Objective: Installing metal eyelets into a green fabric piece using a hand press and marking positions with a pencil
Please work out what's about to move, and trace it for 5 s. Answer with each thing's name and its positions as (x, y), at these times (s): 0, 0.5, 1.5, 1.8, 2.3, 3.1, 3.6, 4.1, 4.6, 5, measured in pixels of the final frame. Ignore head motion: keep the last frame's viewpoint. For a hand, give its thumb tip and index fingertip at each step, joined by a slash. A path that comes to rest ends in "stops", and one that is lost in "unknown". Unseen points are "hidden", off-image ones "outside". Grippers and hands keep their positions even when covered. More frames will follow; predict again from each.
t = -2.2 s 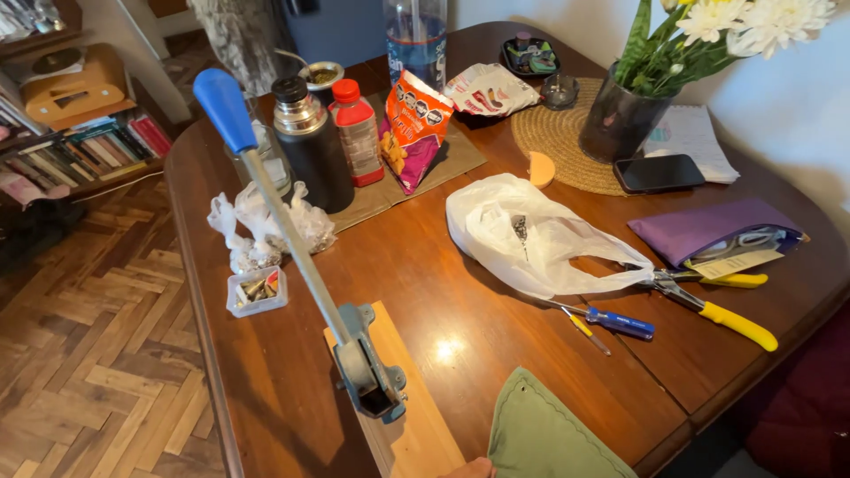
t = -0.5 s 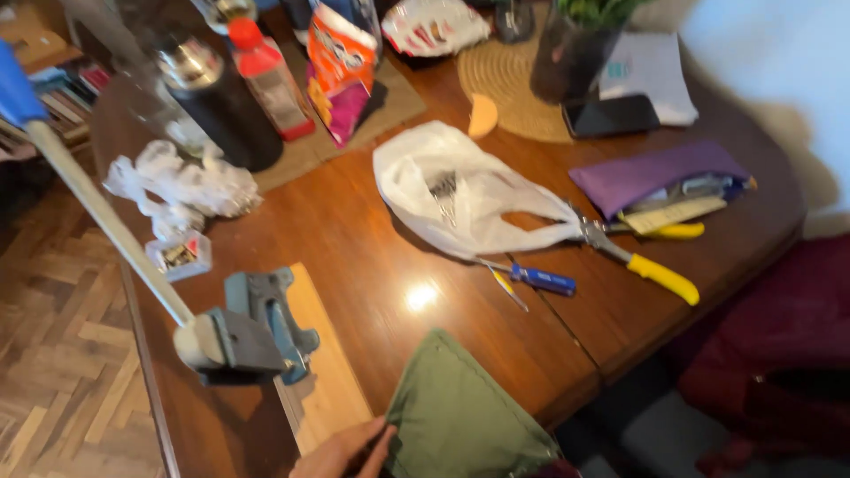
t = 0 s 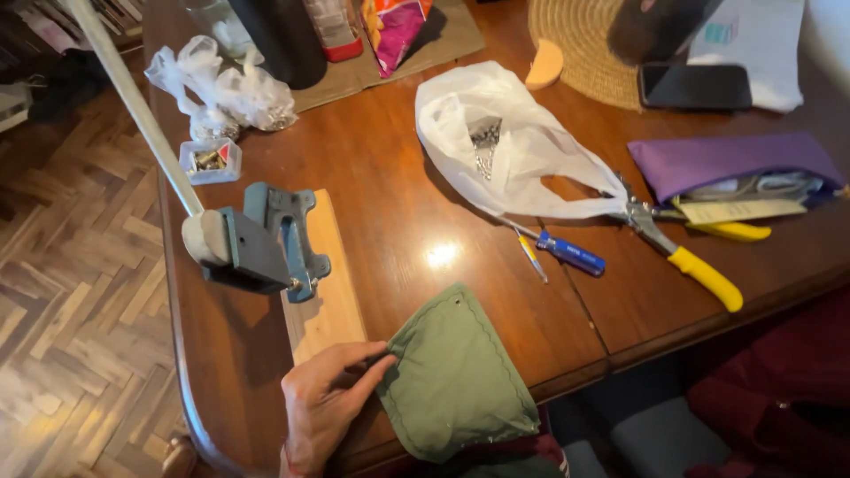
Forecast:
green fabric piece: (452, 376) (452, 376) (452, 376) (387, 393) (427, 311) (452, 296) (452, 296) (458, 287) stops
yellow seam ripper: (531, 255) (531, 255) (511, 257) (467, 288) (486, 316) (517, 360) (507, 396) (511, 385) (510, 382) (505, 381)
left hand: (393, 360)/(384, 344) (365, 340)/(360, 326) (339, 345)/(313, 314) (338, 355)/(327, 345) (272, 418)/(309, 396) (435, 398)/(394, 377) (476, 396)/(450, 369) (470, 378)/(460, 348) stops

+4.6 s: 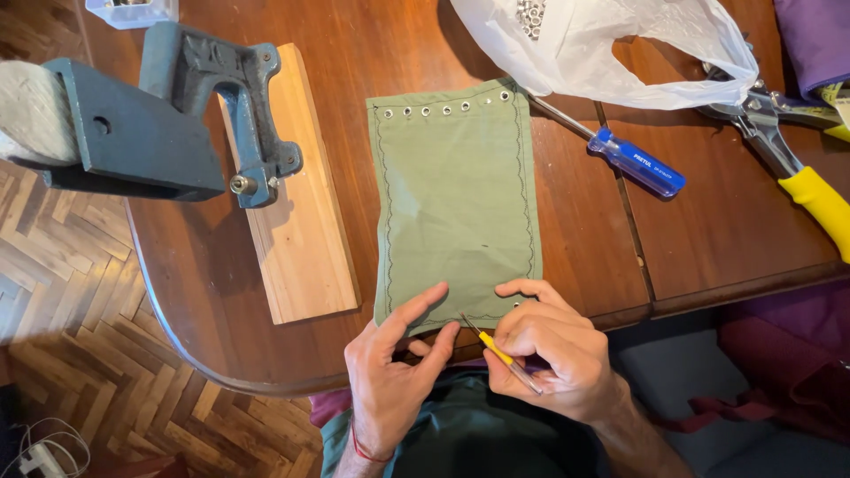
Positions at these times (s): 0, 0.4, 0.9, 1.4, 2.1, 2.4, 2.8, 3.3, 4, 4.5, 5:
green fabric piece: (456, 206) (456, 206) (452, 211) (457, 214) (430, 223) (430, 223) (430, 223) (430, 223) (430, 223) (417, 245) outside
yellow seam ripper: (499, 352) (492, 349) (472, 344) (470, 341) (662, 74) outside hidden hidden outside stops
left hand: (453, 323)/(445, 291) (452, 324)/(444, 294) (448, 327)/(429, 286) (456, 331)/(430, 278) (428, 337)/(417, 308) (435, 339)/(425, 311) (431, 337)/(424, 306) (433, 337)/(421, 298) (412, 337)/(420, 305) (415, 351)/(405, 336) outside
right hand: (478, 347)/(516, 358) (473, 342)/(511, 358) (469, 348)/(482, 356) (467, 345)/(473, 351) (659, 90)/(658, 75) outside outside/(535, 13) outside (424, 332)/(431, 328) (422, 363)/(426, 361) outside

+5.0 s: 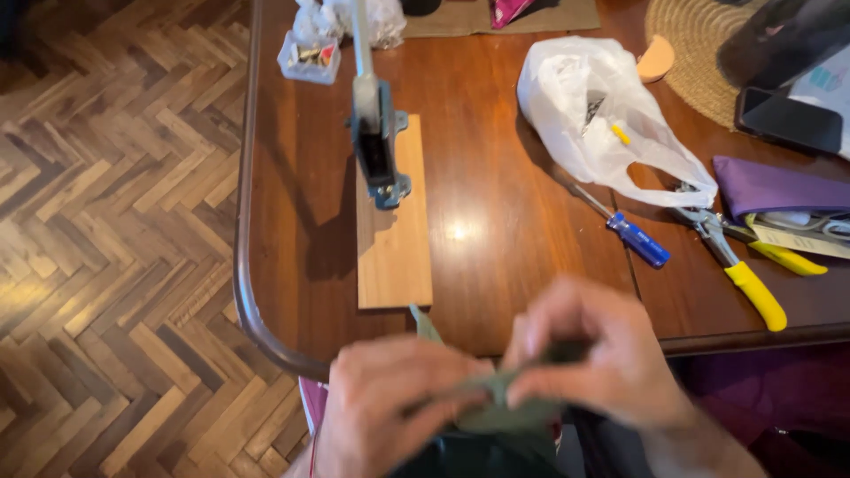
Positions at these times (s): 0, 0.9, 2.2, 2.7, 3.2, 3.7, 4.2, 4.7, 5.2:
green fabric piece: (498, 401) (453, 355) (439, 351) stops
left hand: (481, 403)/(482, 381) (436, 332)/(420, 320) (417, 325)/(406, 326) (414, 320)/(406, 320) (418, 321)/(410, 323) (415, 326)/(419, 319) (417, 320)/(420, 319) (416, 310)/(416, 309) (408, 306)/(412, 311)
right hand: (513, 402)/(533, 353) (452, 312)/(496, 280) (433, 322)/(446, 274) (429, 316)/(453, 271) (435, 316)/(463, 270) (429, 315)/(443, 281) (421, 311)/(421, 305) (415, 298)/(428, 300) (429, 315)/(427, 298)

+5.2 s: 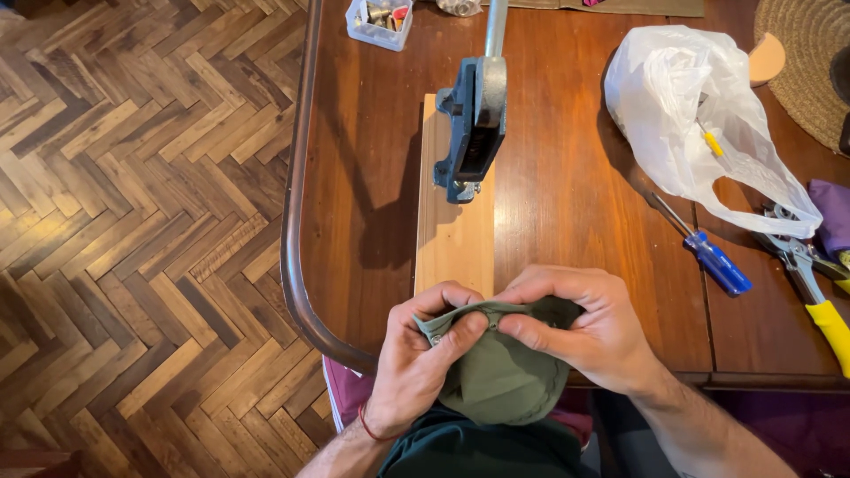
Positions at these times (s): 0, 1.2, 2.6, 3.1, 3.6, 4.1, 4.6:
green fabric piece: (502, 364) (503, 360) (497, 340) (502, 342) (507, 345) (492, 386) (499, 362)
small metal eyelet: (493, 320) hidden hidden hidden hidden (512, 348) hidden
left hand: (483, 316)/(483, 320) (493, 314)/(493, 315) (484, 310)/(473, 302) (452, 293)/(457, 317) (500, 323)/(492, 310) (506, 353)/(506, 346) (502, 340)/(499, 335)
right hand: (505, 328)/(503, 309) (509, 326)/(506, 269) (508, 300)/(513, 273) (478, 250)/(471, 231) (523, 294)/(527, 280) (518, 373)/(524, 364) (515, 347)/(525, 325)

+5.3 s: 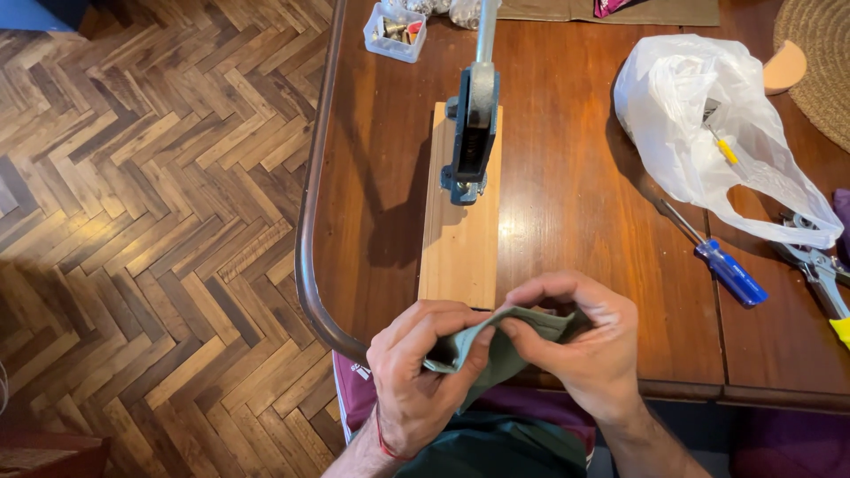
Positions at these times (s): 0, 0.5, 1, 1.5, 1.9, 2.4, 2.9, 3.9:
green fabric piece: (497, 349) (489, 334) (476, 339) (472, 338) (475, 335) (468, 331) (469, 328) (458, 274)
left hand: (491, 327)/(485, 317) (482, 311)/(473, 308) (466, 304)/(469, 308) (463, 296)/(472, 300) (461, 295)/(468, 303) (458, 287)/(472, 289) (472, 294)/(470, 295) (453, 204)/(437, 209)
right hand: (501, 322)/(515, 299) (492, 310)/(517, 289) (482, 298)/(478, 286) (484, 295)/(493, 292) (481, 305)/(490, 301) (476, 292)/(488, 293) (483, 291)/(488, 293) (472, 187)/(480, 194)

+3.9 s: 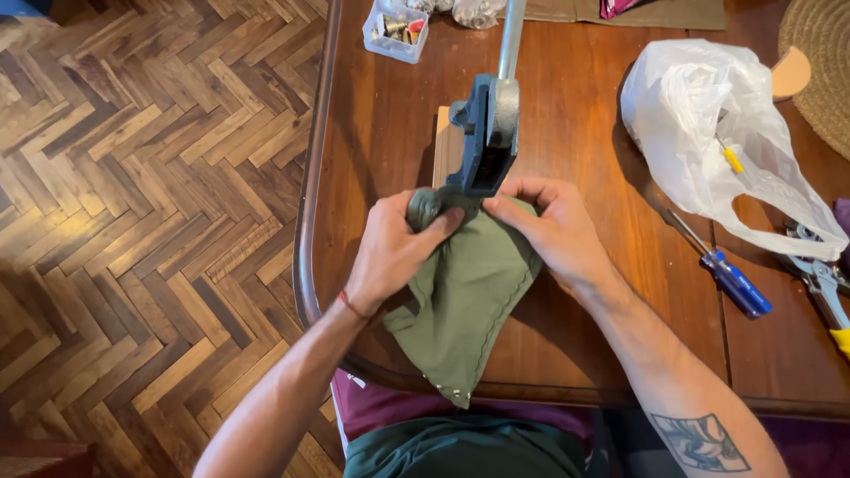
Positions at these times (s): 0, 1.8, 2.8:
hand press lever with blue grip: (511, 37) (532, 213) (503, 20)
left hand: (460, 216)/(443, 221) (476, 197)/(466, 179) (470, 209)/(451, 152)
right hand: (480, 199)/(488, 207) (758, 328)/(734, 334) outside

